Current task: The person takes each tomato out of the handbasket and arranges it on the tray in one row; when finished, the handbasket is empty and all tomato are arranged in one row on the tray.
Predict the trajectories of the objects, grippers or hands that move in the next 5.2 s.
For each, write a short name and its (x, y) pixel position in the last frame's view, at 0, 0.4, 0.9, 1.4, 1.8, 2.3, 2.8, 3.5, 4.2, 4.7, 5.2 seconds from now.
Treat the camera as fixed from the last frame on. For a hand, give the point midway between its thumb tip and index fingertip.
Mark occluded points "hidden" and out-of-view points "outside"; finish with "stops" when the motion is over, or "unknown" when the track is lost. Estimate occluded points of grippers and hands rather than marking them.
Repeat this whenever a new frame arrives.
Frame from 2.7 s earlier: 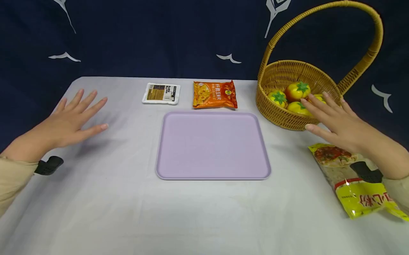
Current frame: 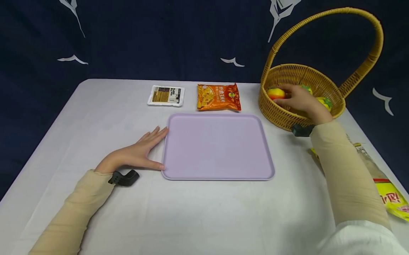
yellow-red tomato: (276, 95) (280, 85) (210, 95) (179, 116) stops
yellow-red tomato: (305, 91) (305, 91) (305, 91) (305, 91) (305, 91) (305, 91) (305, 91) (305, 91) (298, 95) (291, 95) (293, 85)
right hand: (279, 94) (285, 82) (215, 96) (183, 116) (183, 117) (183, 117) (186, 111) (311, 53) (302, 86) (294, 89) (297, 78)

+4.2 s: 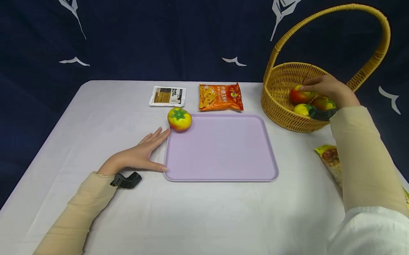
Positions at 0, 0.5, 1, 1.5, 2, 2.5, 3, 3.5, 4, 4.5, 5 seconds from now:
yellow-red tomato: (302, 94) (295, 95) (297, 84) (276, 81) (213, 114) (204, 120) stops
right hand: (306, 85) (297, 88) (300, 77) (276, 74) (213, 110) (202, 118) (203, 117) (271, 77) (337, 80) (325, 93) (310, 105)

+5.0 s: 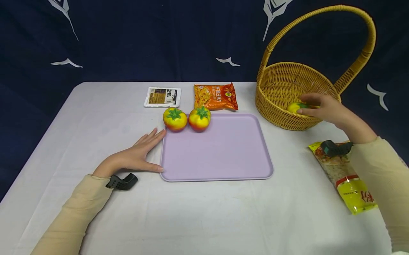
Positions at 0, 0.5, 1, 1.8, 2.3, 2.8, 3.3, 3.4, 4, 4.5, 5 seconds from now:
yellow-red tomato: (298, 109) (295, 107) (291, 83) (227, 111) (223, 117) stops
right hand: (302, 104) (292, 105) (291, 75) (226, 109) (221, 116) (220, 117) (230, 103) (241, 89) (335, 63) (328, 84) (318, 92)

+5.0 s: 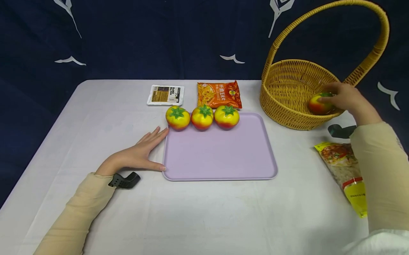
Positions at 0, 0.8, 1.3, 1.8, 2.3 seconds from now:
yellow-red tomato: (321, 103) (315, 103) (315, 81) (264, 104) (253, 118)
right hand: (325, 91) (311, 98) (314, 73) (260, 97) (248, 114)

